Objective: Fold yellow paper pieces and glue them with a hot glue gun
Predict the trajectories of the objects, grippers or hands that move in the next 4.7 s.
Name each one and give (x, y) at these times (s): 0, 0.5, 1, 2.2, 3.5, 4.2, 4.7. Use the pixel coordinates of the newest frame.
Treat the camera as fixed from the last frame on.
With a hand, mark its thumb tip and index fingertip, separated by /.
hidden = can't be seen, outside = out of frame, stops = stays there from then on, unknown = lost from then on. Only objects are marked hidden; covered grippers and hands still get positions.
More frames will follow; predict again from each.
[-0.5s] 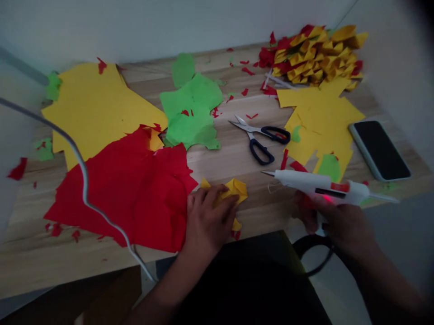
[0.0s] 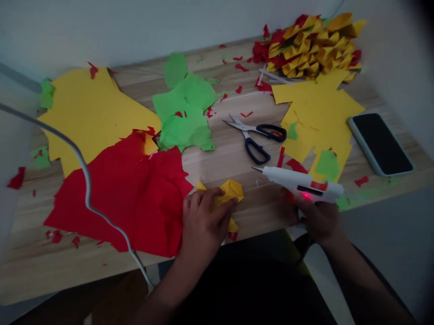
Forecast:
white hot glue gun: (303, 184) (298, 191) (293, 196) (270, 194) (265, 194) (269, 200) (272, 195)
folded yellow paper piece: (229, 198) (227, 200) (217, 212) (230, 214) stops
left hand: (228, 206)/(235, 200) (224, 206)/(229, 202) (210, 200)/(210, 207) (225, 207)/(227, 194) (220, 202)/(223, 195) (219, 201)/(226, 195) (221, 202)/(225, 192)
right hand: (289, 189)/(284, 199) (284, 199)/(279, 207) (278, 203)/(275, 212) (258, 202)/(257, 203) (251, 205)/(252, 201) (256, 210)/(255, 204) (257, 205)/(257, 205)

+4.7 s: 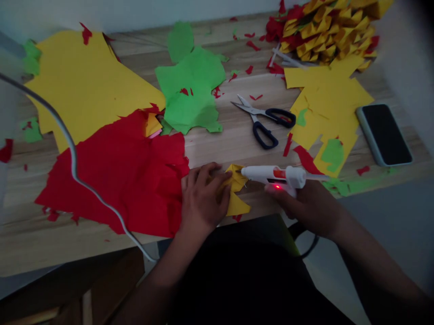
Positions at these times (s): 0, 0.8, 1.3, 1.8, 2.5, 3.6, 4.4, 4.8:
white hot glue gun: (278, 177) (273, 178) (279, 184) (287, 184) (304, 165) (298, 170) stops
left hand: (226, 185)/(230, 175) (229, 185)/(229, 175) (229, 184)/(229, 174) (228, 185)/(229, 175) (232, 186)/(237, 175) (233, 187)/(230, 185) (231, 187)/(231, 182) (230, 186)/(233, 176)
right hand: (264, 186)/(261, 188) (261, 186)/(257, 183) (266, 192)/(267, 194) (274, 191)/(281, 200) (284, 169)/(282, 177) (279, 177)/(278, 189) (278, 177)/(275, 185) (278, 177)/(277, 188)

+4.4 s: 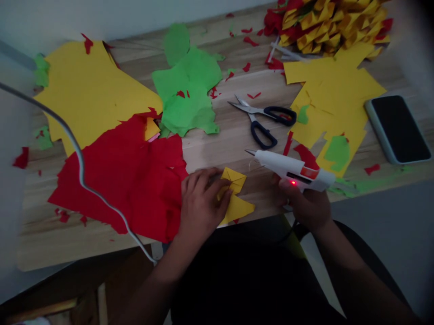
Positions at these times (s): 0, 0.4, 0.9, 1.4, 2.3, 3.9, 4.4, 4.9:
white hot glue gun: (296, 172) (295, 172) (294, 172) (302, 181) (268, 180) (265, 182) (273, 184) (282, 185)
right hand: (276, 178)/(274, 186) (275, 179)/(276, 190) (274, 180)/(275, 186) (281, 189)/(281, 197) (253, 188)/(257, 190) (250, 192)/(259, 198) unknown

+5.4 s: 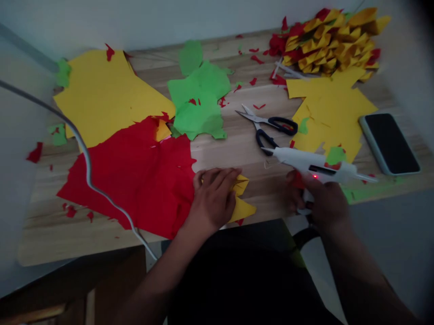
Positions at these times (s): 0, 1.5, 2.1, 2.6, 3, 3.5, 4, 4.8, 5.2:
white hot glue gun: (316, 167) (227, 228) (202, 217) (48, 204) outside (13, 199) (3, 213) outside outside
folded yellow paper piece: (240, 200) (234, 221) (234, 221) (234, 221) (234, 221) (234, 221) (234, 221) (237, 218) (235, 217)
left hand: (232, 190)/(241, 171) outside outside outside (7, 241)/outside (31, 215)/(9, 214) unknown
right hand: (299, 171)/(290, 181) outside/(189, 306) outside/(184, 261) outside/(19, 244) (86, 259)/(57, 240) (252, 180)/(241, 168) (251, 171)/(244, 164) (247, 170)/(241, 161) (248, 170)/(244, 165)

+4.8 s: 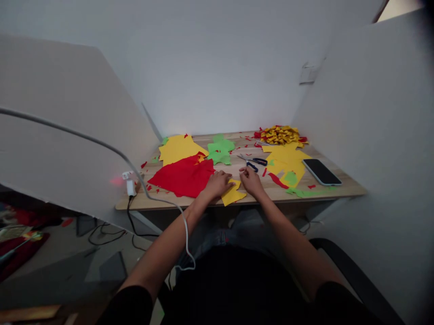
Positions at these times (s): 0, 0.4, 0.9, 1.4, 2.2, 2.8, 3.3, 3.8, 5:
folded yellow paper piece: (233, 192) (232, 193) (230, 181) (229, 176) (229, 182) (228, 196) (229, 178) (225, 175) (228, 181)
left hand: (232, 184)/(231, 177) (233, 187)/(231, 179) (229, 173)/(226, 173) (223, 169)/(220, 168) (222, 168)/(224, 168) (226, 171)/(225, 173) (225, 170)/(226, 172) (220, 167)/(223, 168) (225, 170)/(223, 175)
right hand: (240, 174)/(238, 172) (240, 173)/(239, 173) (243, 167)/(241, 167) (236, 173)/(239, 175) (238, 171)/(237, 177) (225, 195)/(228, 188) (231, 174)/(230, 169) (228, 172)/(223, 170) (224, 177)/(227, 179)

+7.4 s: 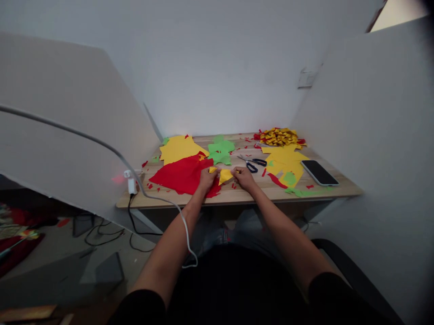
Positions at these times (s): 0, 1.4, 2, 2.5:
folded yellow paper piece: (224, 175) (227, 170) (228, 166) (229, 174)
left hand: (220, 167)/(220, 169) (222, 168)/(223, 170) (227, 173)/(224, 166) (226, 175)/(226, 167)

